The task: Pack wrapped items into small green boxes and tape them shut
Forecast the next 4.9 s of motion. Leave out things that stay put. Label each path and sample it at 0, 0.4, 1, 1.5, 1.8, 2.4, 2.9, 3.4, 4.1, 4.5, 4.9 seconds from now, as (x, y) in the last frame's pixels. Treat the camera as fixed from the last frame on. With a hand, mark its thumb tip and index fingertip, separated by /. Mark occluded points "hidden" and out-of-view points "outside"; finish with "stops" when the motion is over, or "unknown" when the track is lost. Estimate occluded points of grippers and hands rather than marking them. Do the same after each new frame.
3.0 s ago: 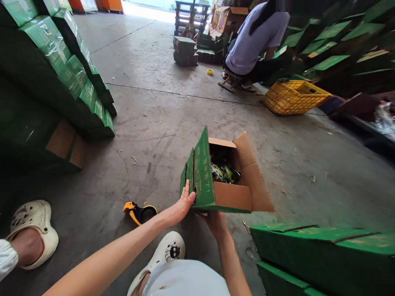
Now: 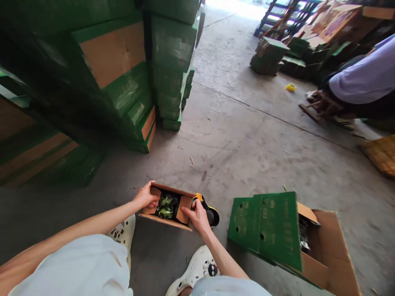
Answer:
small green cardboard box: (168, 206) (167, 207) (167, 207) (167, 206) (165, 206) (167, 207) (171, 207) (169, 205) (153, 208) (147, 209) (147, 209)
yellow and black tape dispenser: (207, 210) (207, 210) (207, 210) (207, 210) (207, 210) (207, 210) (205, 210) (191, 197) (165, 203) stops
left hand: (162, 199)/(155, 182) (156, 178)/(158, 184) (159, 201)/(157, 187) (156, 199)/(157, 187) (156, 199)/(156, 187) (158, 217)/(168, 196) (158, 217)/(168, 199) (158, 218)/(168, 199) (150, 188)/(155, 190) (153, 192)/(155, 193) (152, 193)/(155, 193)
right hand: (183, 206)/(193, 207) (182, 206)/(190, 200) (190, 209)/(190, 195) (172, 222)/(173, 203) (173, 213)/(175, 193) (176, 212)/(172, 197) (196, 216)/(204, 216) (194, 194)/(195, 203) (167, 201)/(171, 207) stops

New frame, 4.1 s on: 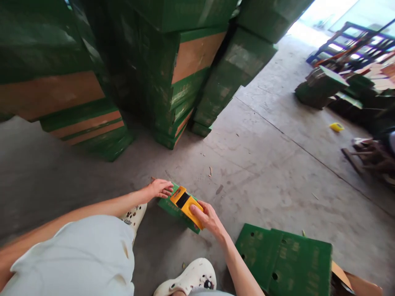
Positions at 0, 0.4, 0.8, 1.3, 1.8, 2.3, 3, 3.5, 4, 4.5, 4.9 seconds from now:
small green cardboard box: (175, 207) (173, 207) (173, 207) (173, 207) (173, 207) (173, 207) (173, 207) (173, 205) (178, 207) (182, 207) (190, 211)
yellow and black tape dispenser: (188, 206) (185, 206) (187, 207) (187, 207) (186, 207) (186, 211) (185, 210) (185, 210) (185, 210) (199, 221) (200, 221)
left hand: (173, 186)/(175, 189) (178, 191)/(177, 192) (176, 192)/(176, 193) (175, 191)/(176, 193) (172, 185)/(169, 184) (160, 181)/(157, 181) (165, 187)/(162, 188) (163, 196)/(166, 179) (161, 213)/(178, 187) (161, 211)/(177, 187) (168, 218)/(185, 192)
right hand: (189, 205)/(189, 211) (187, 204)/(189, 212) (188, 205)/(191, 213) (189, 206)/(191, 214) (189, 207)/(192, 215) (187, 208)/(196, 218) (186, 207)/(197, 216) (187, 206)/(198, 216) (186, 206)/(197, 216) (199, 216)/(209, 227) (198, 216)/(207, 227)

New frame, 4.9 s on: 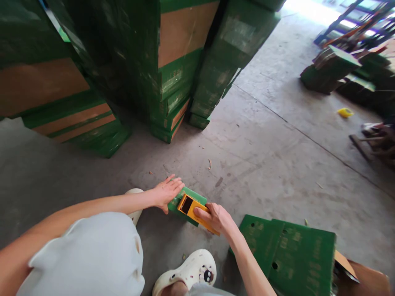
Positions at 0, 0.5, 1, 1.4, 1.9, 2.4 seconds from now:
small green cardboard box: (184, 204) (184, 203) (186, 205) (179, 204) (178, 204) (179, 210)
yellow and black tape dispenser: (197, 213) (217, 230) (212, 223) (208, 227) (231, 255) (198, 228)
left hand: (166, 211)/(183, 185) (174, 210)/(186, 190) (173, 215)/(190, 191) (176, 221)/(195, 201) (169, 220)/(190, 201) (166, 223)/(189, 202)
right hand: (195, 208)/(205, 218) (214, 222)/(227, 236) (209, 217)/(218, 225) (205, 222)/(214, 232) (225, 247)/(234, 261) (198, 219)/(201, 224)

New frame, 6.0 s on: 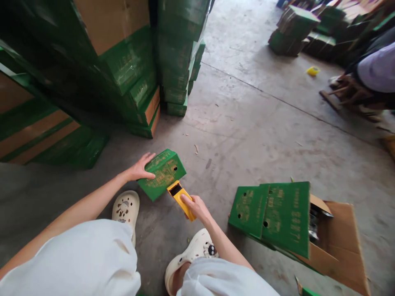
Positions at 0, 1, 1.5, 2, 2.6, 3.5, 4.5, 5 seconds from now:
small green cardboard box: (162, 173) (166, 176) (162, 174) (154, 164) (168, 187) (166, 184) (160, 179) (162, 178)
yellow and black tape dispenser: (181, 200) (183, 198) (195, 220) (172, 184) (188, 200) (190, 212) (205, 199) (205, 199)
left hand: (153, 175)/(154, 154) (159, 194)/(161, 167) (153, 183)/(156, 161) (146, 168)/(143, 151) (159, 198)/(160, 170) (160, 188)/(160, 167) (148, 180)/(148, 177) (160, 172)/(158, 164)
right hand: (180, 195)/(184, 206) (180, 194)/(184, 205) (198, 216)/(201, 226) (174, 184)/(177, 193) (187, 198)/(190, 208) (187, 205)/(191, 215) (166, 180)/(185, 167) (166, 177)/(162, 181)

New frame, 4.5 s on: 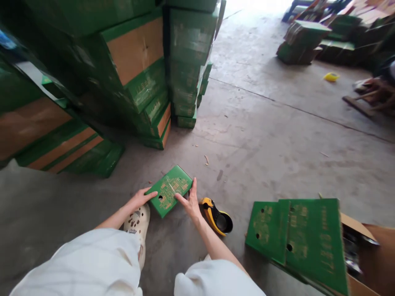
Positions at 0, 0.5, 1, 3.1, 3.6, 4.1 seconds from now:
small green cardboard box: (169, 191) (172, 189) (171, 187) (57, 131) (47, 122) (48, 114)
left hand: (158, 191)/(157, 189) (169, 183)/(168, 175) (157, 190)/(151, 188) outside (53, 138)/(36, 124) (46, 123)/(33, 113)
right hand: (176, 192)/(194, 178) (176, 189)/(171, 193) (183, 177)/(189, 172) (22, 131)/(28, 108) (63, 136)/(55, 117) (177, 178)/(174, 171)

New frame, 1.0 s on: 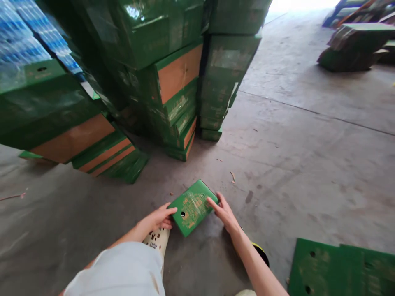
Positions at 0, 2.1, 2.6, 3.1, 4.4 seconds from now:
small green cardboard box: (193, 206) (101, 142) (96, 134) (98, 128) hidden
left hand: (179, 208)/(170, 204) (67, 117)/(50, 109) (98, 148)/(87, 135) (96, 135)/(88, 127) outside
right hand: (208, 199)/(213, 192) (78, 141)/(84, 122) (105, 146)/(101, 130) (206, 202)/(203, 192) unknown

